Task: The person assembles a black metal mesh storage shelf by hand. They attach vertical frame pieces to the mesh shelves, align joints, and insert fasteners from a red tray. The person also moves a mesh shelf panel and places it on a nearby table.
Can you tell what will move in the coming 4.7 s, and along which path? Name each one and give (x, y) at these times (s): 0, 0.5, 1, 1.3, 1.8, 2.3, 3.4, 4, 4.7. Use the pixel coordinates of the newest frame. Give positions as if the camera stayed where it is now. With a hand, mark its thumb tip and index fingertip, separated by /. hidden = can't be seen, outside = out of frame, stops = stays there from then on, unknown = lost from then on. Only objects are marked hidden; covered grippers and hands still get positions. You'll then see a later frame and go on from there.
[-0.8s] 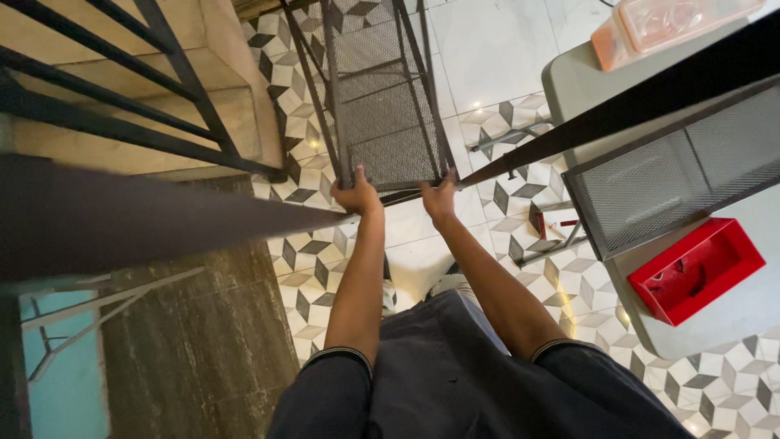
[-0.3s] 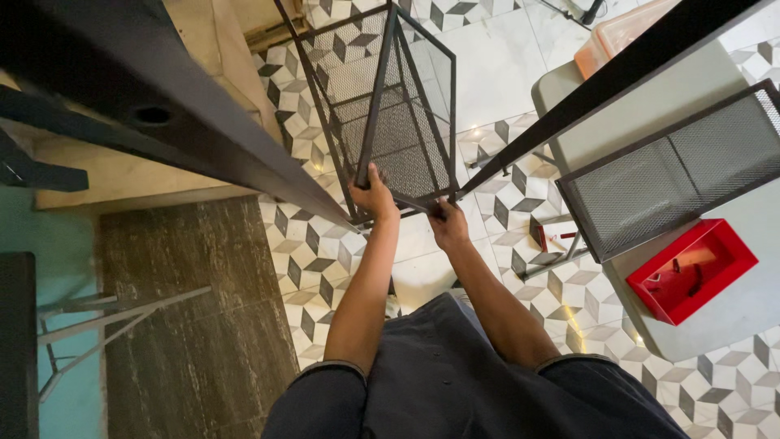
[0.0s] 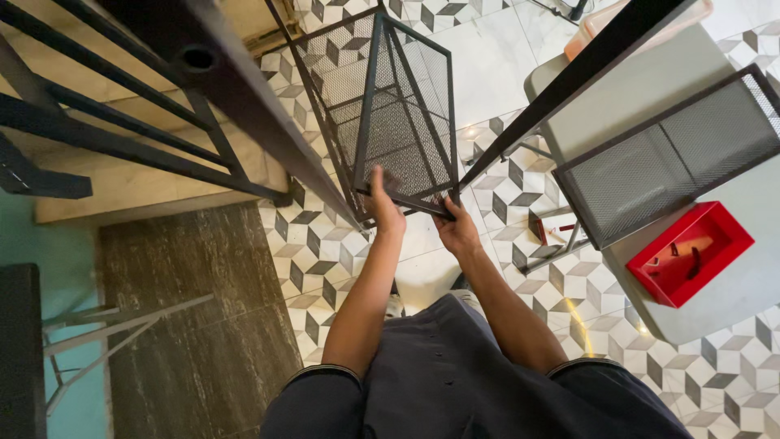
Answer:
black metal mesh shelf panel: (407, 115) (376, 141) (361, 149) (370, 151) (371, 144) (343, 127) (327, 113) (322, 111) (329, 98)
left hand: (379, 171)/(375, 169) (398, 205)/(399, 201) (389, 188)/(394, 189) (400, 191)/(404, 186) (406, 194)/(411, 189) (378, 183)/(381, 180) (369, 172)/(370, 169) (368, 172)/(368, 162) (373, 167)/(376, 159)
right hand: (448, 200)/(447, 194) (447, 213)/(437, 209) (489, 237)/(492, 214) (487, 249)/(502, 227) (474, 236)/(488, 226) (452, 215)/(462, 208) (433, 196)/(442, 190) stops

